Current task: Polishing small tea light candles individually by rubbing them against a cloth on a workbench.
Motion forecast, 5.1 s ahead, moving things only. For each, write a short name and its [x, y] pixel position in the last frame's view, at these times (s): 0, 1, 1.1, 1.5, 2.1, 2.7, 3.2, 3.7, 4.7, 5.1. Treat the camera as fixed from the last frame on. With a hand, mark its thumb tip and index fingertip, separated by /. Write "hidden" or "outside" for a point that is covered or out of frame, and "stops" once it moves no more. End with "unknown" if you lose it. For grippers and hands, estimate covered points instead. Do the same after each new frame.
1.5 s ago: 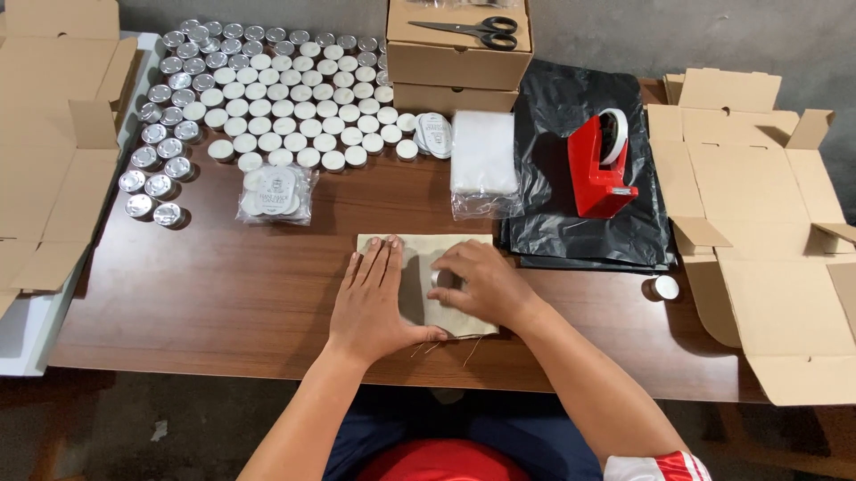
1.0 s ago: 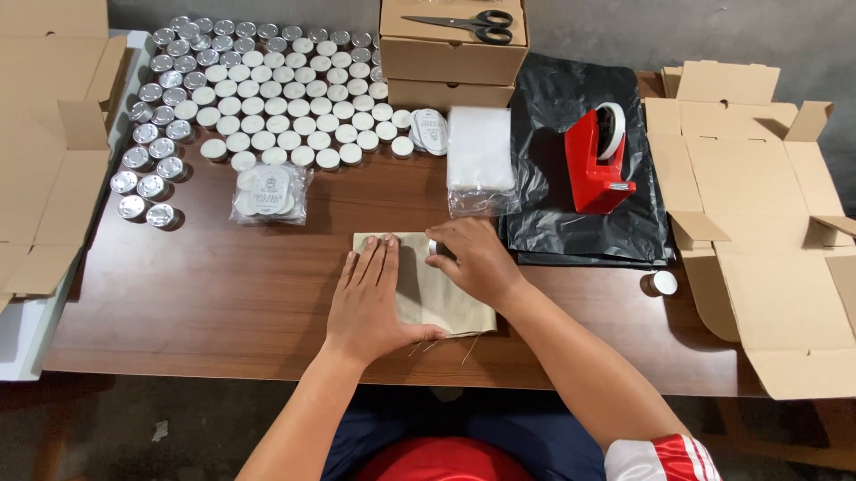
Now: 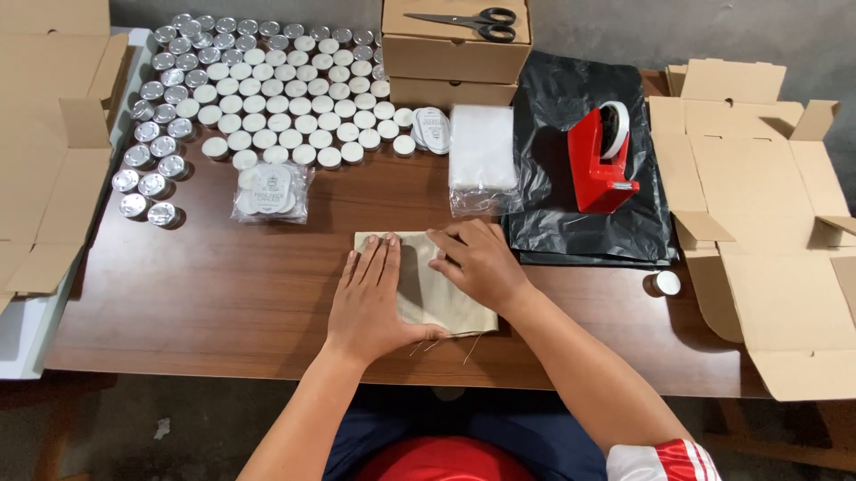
white tea light candle in metal cup: [440, 253] [437, 267] [438, 264] [431, 279] [436, 276] [443, 275] [432, 261] stops
right hand: [432, 261]/[430, 237] [427, 273]/[422, 253] [431, 270]/[423, 254] [428, 289]/[417, 274] [436, 287]/[428, 274] [429, 287]/[438, 264] [426, 272]/[429, 254] [425, 283]/[426, 262] [422, 286]/[428, 256] [431, 267]/[427, 253]

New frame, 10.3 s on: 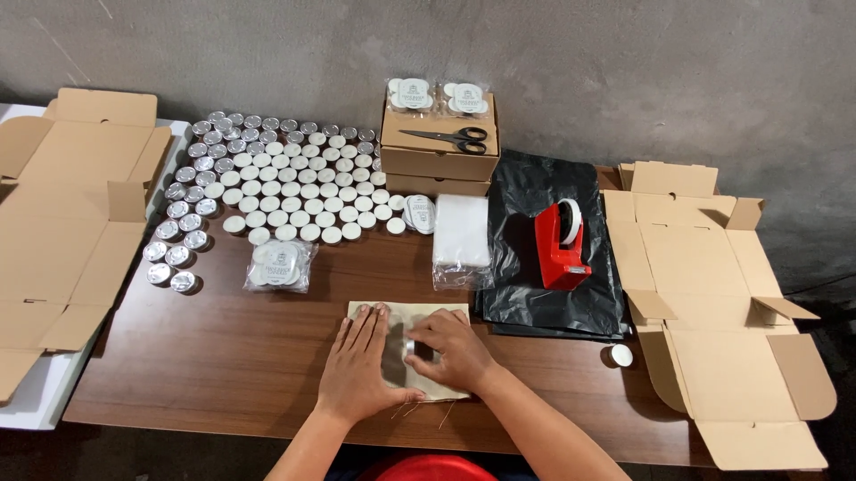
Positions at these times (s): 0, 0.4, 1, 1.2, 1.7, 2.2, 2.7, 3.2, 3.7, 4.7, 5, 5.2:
white tea light candle in metal cup: [409, 349] [415, 344] [413, 346] [414, 335] [410, 340] [410, 345] [402, 342] [407, 342] [458, 319] [590, 347] stops
white tea light candle in metal cup: [396, 226] [396, 226] [396, 226] [396, 226] [396, 226] [396, 226] [396, 226] [396, 226] [396, 226] [396, 226] [393, 238] [395, 250]
left hand: [425, 397]/[383, 309] [426, 398]/[384, 309] [426, 399]/[384, 309] [424, 400]/[383, 309] [425, 398]/[383, 309] [425, 398]/[384, 310] [425, 392]/[384, 308] [429, 399]/[384, 308] [427, 399]/[382, 307] [409, 271]/[396, 239] [392, 252]/[392, 245] [393, 260]/[396, 248]
right hand: [406, 361]/[404, 335] [409, 356]/[405, 337] [407, 361]/[402, 334] [409, 346]/[409, 327] [408, 351]/[405, 318] [406, 360]/[405, 339] [394, 349]/[403, 331] [403, 353]/[394, 331] [455, 330]/[451, 305] [573, 356]/[575, 353] stops

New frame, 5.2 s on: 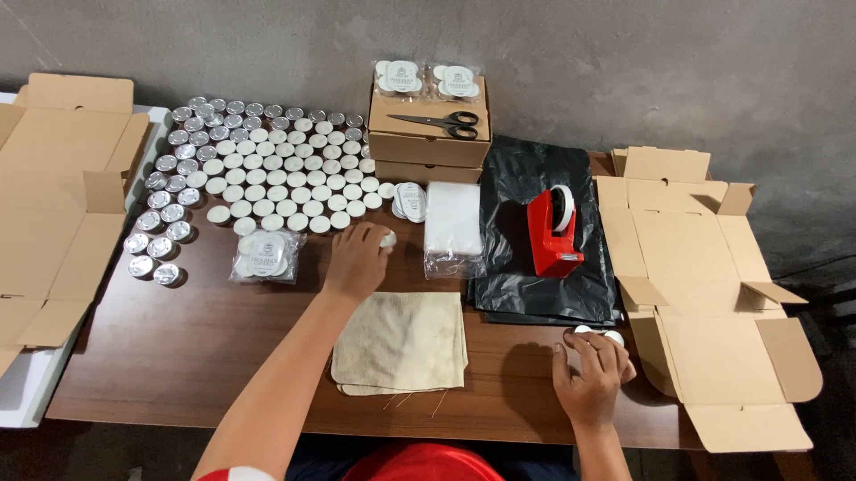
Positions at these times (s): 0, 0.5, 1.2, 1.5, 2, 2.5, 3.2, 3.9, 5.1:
white tea light candle in metal cup: [387, 239] [406, 315] [409, 329] [408, 325] [409, 325] [406, 305] [403, 307] [400, 309] [397, 317]
folded beige cloth: [400, 342] [400, 342] [400, 342] [400, 342] [399, 342] [393, 323] stops
left hand: [384, 249]/[387, 237] [375, 346]/[399, 298] [417, 392]/[391, 298] [418, 388]/[391, 296] [379, 290]/[380, 290] [367, 281]/[366, 274] [410, 364]/[385, 285] stops
right hand: [563, 343]/[566, 338] [423, 331]/[420, 303] [407, 343]/[401, 322] [398, 340]/[408, 315] [400, 333]/[406, 314] [402, 316]/[397, 296] [392, 316]/[403, 297] [395, 319]/[393, 301] [388, 329]/[395, 307]

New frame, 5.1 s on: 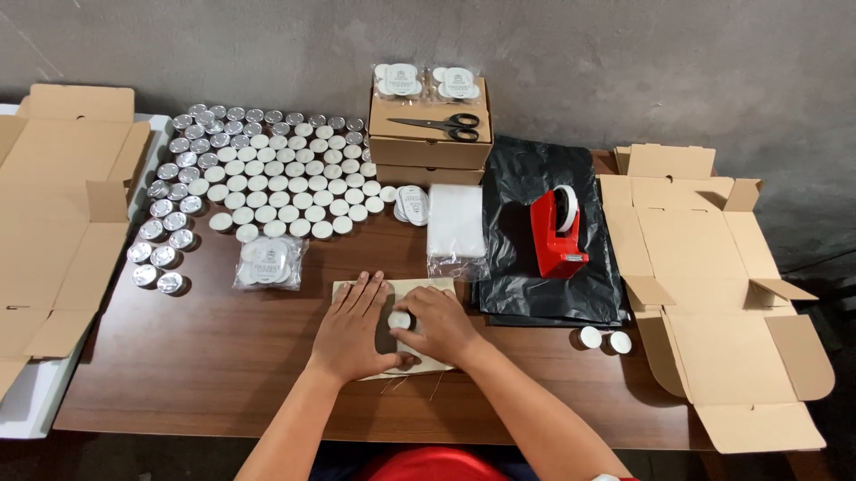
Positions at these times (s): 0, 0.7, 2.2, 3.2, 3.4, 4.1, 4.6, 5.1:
right hand: [391, 332]/[398, 309] [398, 322]/[400, 303] [408, 315]/[405, 297] [399, 325]/[401, 305] [405, 315]/[402, 299] [400, 313]/[400, 305] [399, 320]/[399, 300] [394, 337]/[396, 317]

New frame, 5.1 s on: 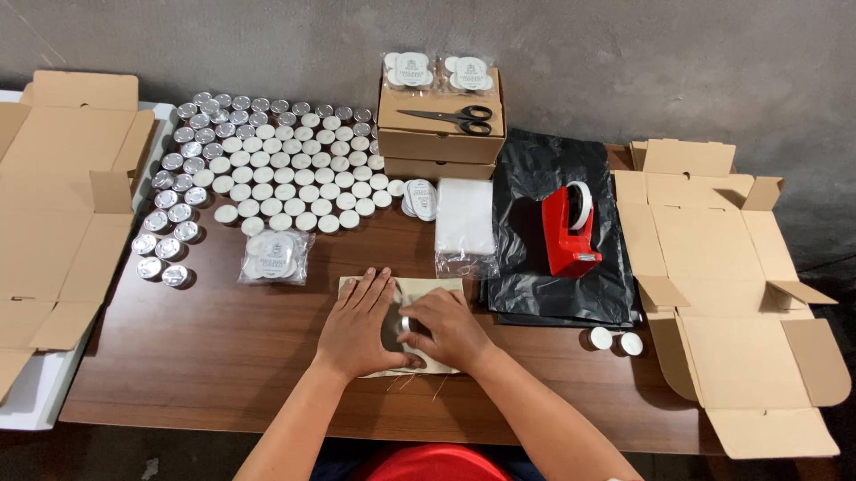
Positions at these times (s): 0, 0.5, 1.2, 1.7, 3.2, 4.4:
white tea light candle in metal cup: [405, 325] [414, 304] [411, 319] [413, 307] stops
right hand: [399, 335]/[401, 314] [409, 315]/[410, 292] [403, 334]/[406, 312] [406, 319]/[408, 297] [408, 312]/[406, 299] [410, 303]/[407, 289]

